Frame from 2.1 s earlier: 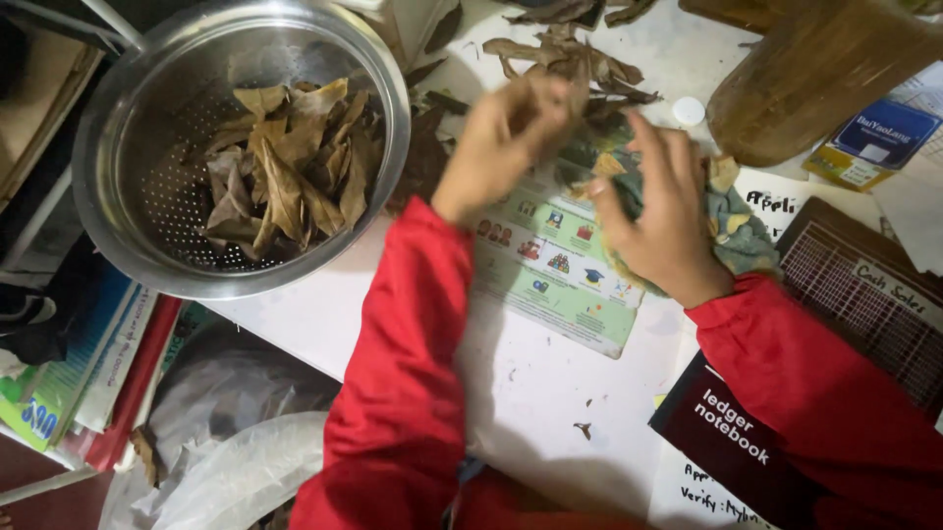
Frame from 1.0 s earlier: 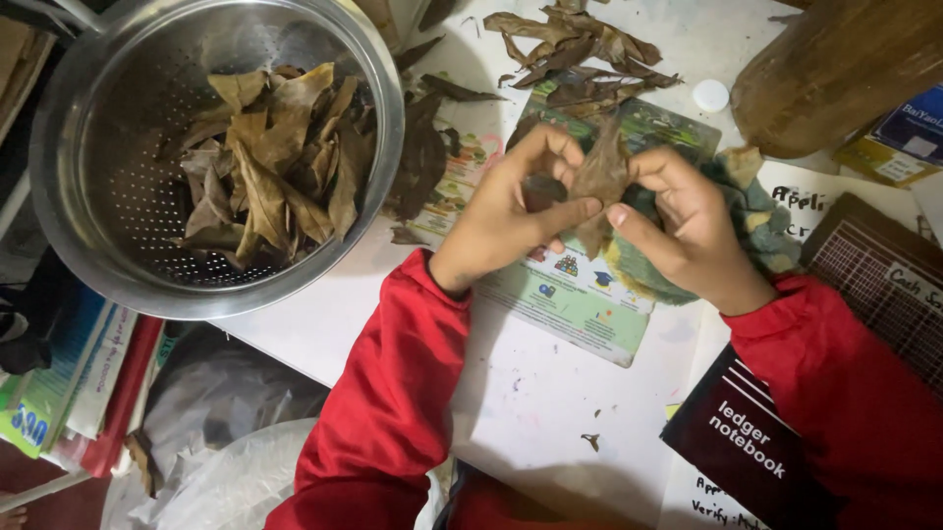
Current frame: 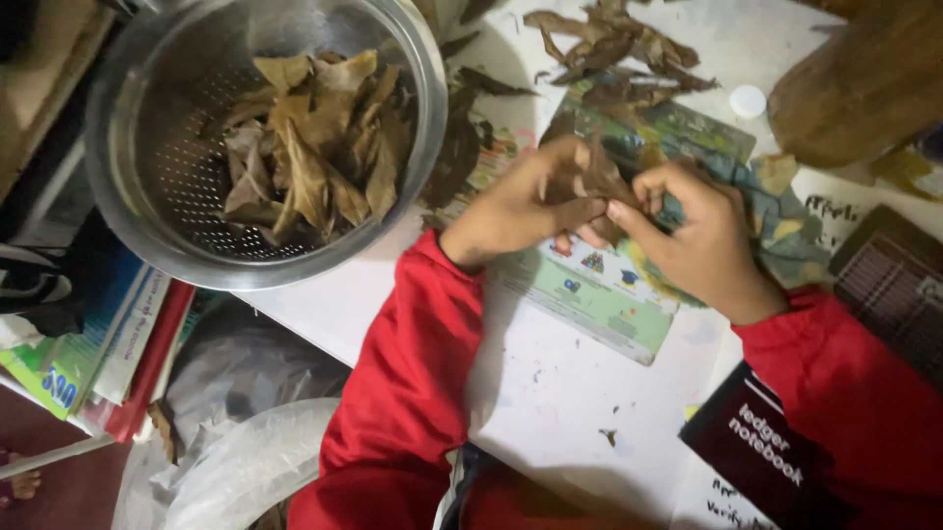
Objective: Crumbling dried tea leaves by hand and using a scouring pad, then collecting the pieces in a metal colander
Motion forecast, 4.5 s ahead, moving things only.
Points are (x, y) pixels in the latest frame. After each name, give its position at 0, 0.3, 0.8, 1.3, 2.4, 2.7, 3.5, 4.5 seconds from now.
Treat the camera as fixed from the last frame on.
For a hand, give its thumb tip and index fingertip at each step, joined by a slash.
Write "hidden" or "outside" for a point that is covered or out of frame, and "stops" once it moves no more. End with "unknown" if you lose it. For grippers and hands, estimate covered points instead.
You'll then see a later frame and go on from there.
brown dried leaf: (604, 184) (601, 174) (557, 152) (580, 173) (585, 216) (593, 219) (586, 229) (595, 214)
green and yellow scouring pad: (729, 228) (729, 228) (717, 217) (755, 269) (763, 219) (763, 219) (733, 227) (705, 227)
left hand: (604, 215)/(601, 184) (589, 215)/(586, 194) (550, 184)/(556, 170) (581, 199)/(589, 182) (608, 205)/(575, 181) (582, 219)/(577, 189) (581, 274)/(609, 185) (589, 296)/(613, 187)
right hand: (615, 204)/(638, 203) (608, 213)/(631, 178) (714, 216)/(700, 187) (751, 221)/(726, 201) (608, 225)/(614, 227) (600, 226)/(629, 236) (613, 234)/(595, 208) (610, 282)/(566, 253)

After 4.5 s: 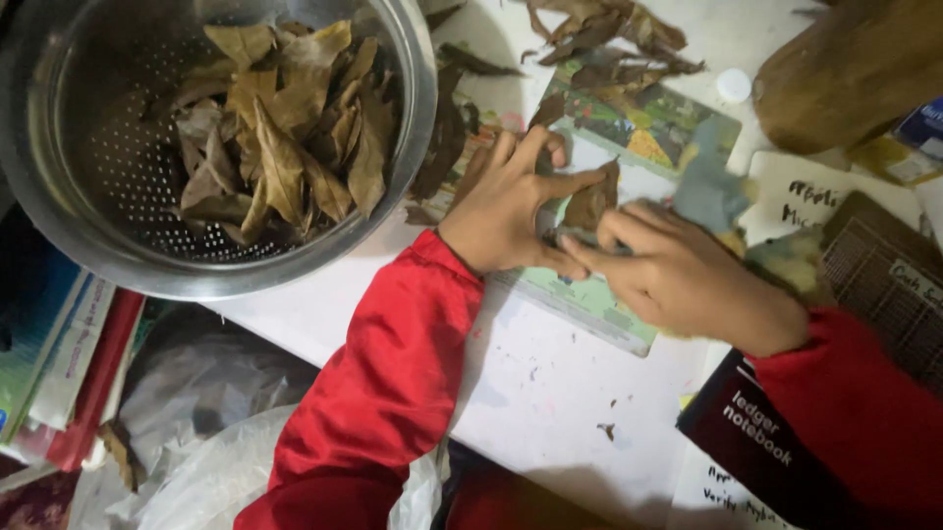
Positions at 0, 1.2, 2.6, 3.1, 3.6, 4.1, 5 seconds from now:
brown dried leaf: (591, 200) (594, 207) (600, 208) (596, 225) (598, 202) stops
green and yellow scouring pad: (710, 213) (709, 236) (695, 248) (709, 238) (704, 228) (703, 221) (708, 264)
left hand: (586, 286)/(609, 172) (584, 219)/(611, 166) (582, 254)/(596, 206) (600, 234)/(605, 191) (589, 242)/(597, 216) (577, 255)/(589, 216) (581, 257)/(602, 208)
right hand: (608, 271)/(563, 242) (606, 300)/(555, 286) (660, 191)/(609, 151) (651, 227)/(611, 182) (650, 242)/(609, 200) (638, 212)/(603, 196) (651, 270)/(600, 243)

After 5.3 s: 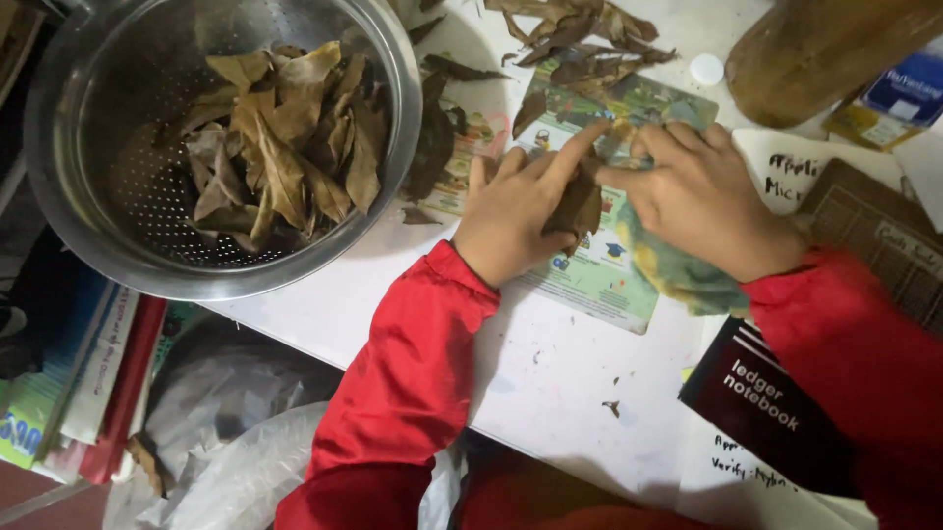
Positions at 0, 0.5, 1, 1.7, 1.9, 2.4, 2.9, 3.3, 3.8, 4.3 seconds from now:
brown dried leaf: (579, 199) (578, 193) (553, 172) (560, 196) (569, 189) (559, 207) (551, 202) (548, 194) (552, 198) (556, 203)
green and yellow scouring pad: (678, 236) (671, 233) (664, 230) (676, 227) (670, 233) (673, 212) (671, 198) (660, 200) stops
left hand: (568, 242)/(601, 126) (572, 240)/(581, 117) (566, 206)/(549, 169) (550, 197)/(555, 181) (546, 206)/(547, 172) (557, 239)/(561, 181) (547, 258)/(562, 190) (548, 266)/(572, 202) (537, 274)/(566, 184) (540, 277)/(569, 182)
right hand: (646, 179)/(601, 171) (629, 186)/(598, 163) (636, 149)/(628, 118) (590, 173)/(591, 162) (622, 152)/(640, 124) (598, 175)/(577, 171) (556, 205)/(555, 201) (545, 223)/(547, 224) (555, 245)/(544, 243) (565, 226)/(587, 252)

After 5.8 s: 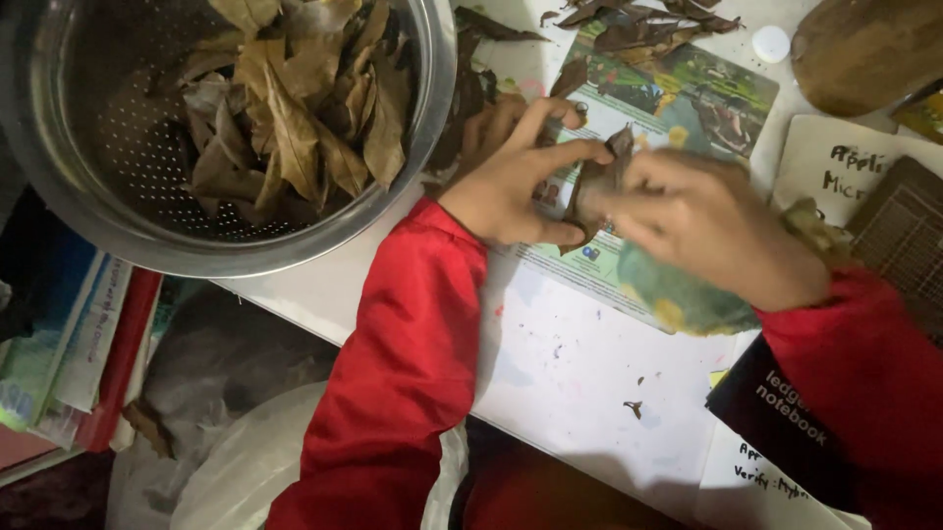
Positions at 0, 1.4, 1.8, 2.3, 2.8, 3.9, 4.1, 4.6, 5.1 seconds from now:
brown dried leaf: (594, 188) (604, 196) (597, 202) (602, 200) (606, 188) (218, 63) (232, 129) stops
green and yellow scouring pad: (685, 258) (711, 228) (695, 230) (694, 224) (693, 237) (730, 256) (738, 248) (743, 246) (755, 256)
narrow tan dried leaf: outside outside outside outside outside outside outside outside (680, 10)
left hand: (577, 241)/(611, 170) (574, 253)/(592, 194) (572, 254)/(584, 201) (572, 252)/(587, 201) (602, 227)/(606, 195) (62, 97)/(74, 9) (149, 167)/(103, 11) outside (663, 59)/(653, 48)
right hand: (617, 203)/(609, 207) (692, 108)/(688, 109) (634, 154)/(624, 143) (637, 138)/(633, 151) (616, 195)/(604, 187) (640, 144)/(638, 145) (642, 143)/(643, 142) (647, 142)/(650, 144) (666, 114)/(680, 65)

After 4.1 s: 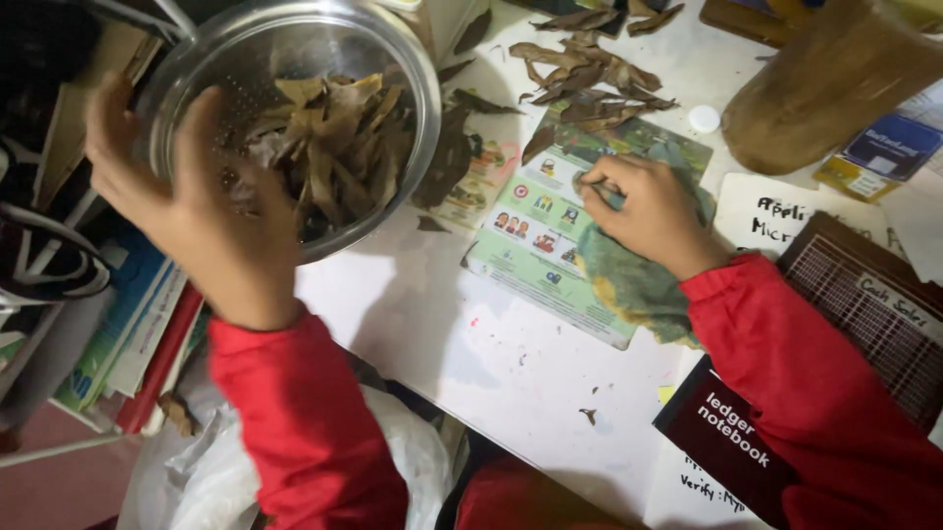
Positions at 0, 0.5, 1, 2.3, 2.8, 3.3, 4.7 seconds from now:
narrow tan dried leaf: (544, 56) (564, 53) (593, 96) (588, 183) (594, 187) (582, 173) (585, 175)
left hand: (224, 181)/(219, 91) (535, 82)/(564, 40) (591, 128)/(581, 120) (592, 197)/(588, 188) (585, 197)/(589, 189) (575, 184)/(579, 169) (581, 161)/(591, 148)
right hand: (587, 190)/(589, 189) (592, 189)/(594, 191) (596, 167)/(606, 132) (581, 193)/(585, 174) (580, 192)/(593, 183) (591, 179)/(591, 175) (596, 180)/(599, 174)

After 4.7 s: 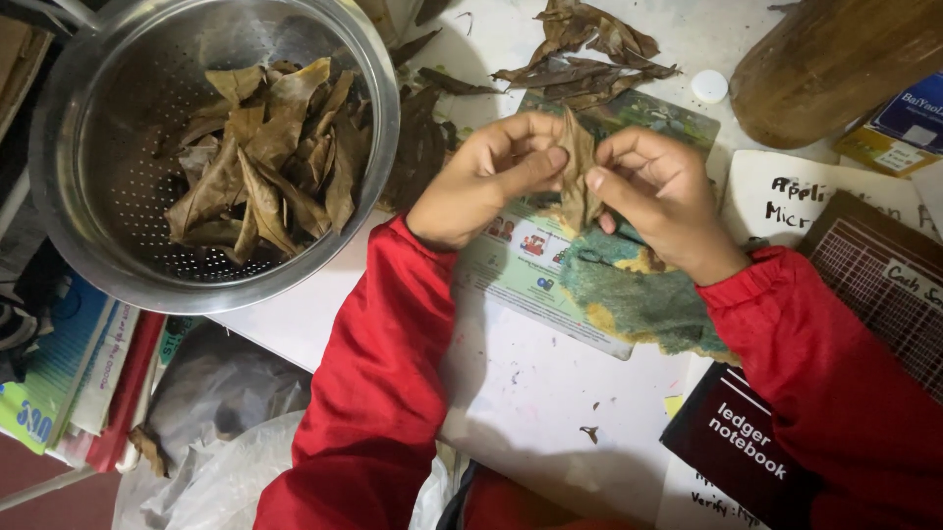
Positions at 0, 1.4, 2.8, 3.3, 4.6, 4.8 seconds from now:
green and yellow scouring pad: (637, 290) (637, 276) (633, 261) (617, 255) (633, 250) (634, 247)
narrow tan dried leaf: (575, 172) (528, 159) (564, 176) (561, 180) (557, 177) (562, 189)
left hand: (569, 157)/(580, 139) (516, 180)/(512, 140) (554, 215)/(554, 183) (556, 237)/(560, 179) (549, 239)/(560, 167) (550, 239)/(563, 157)
right hand: (588, 176)/(592, 168) (596, 203)/(594, 183) (570, 201)/(603, 169) (571, 213)/(552, 197) (601, 215)/(555, 205) (602, 208)/(555, 168)

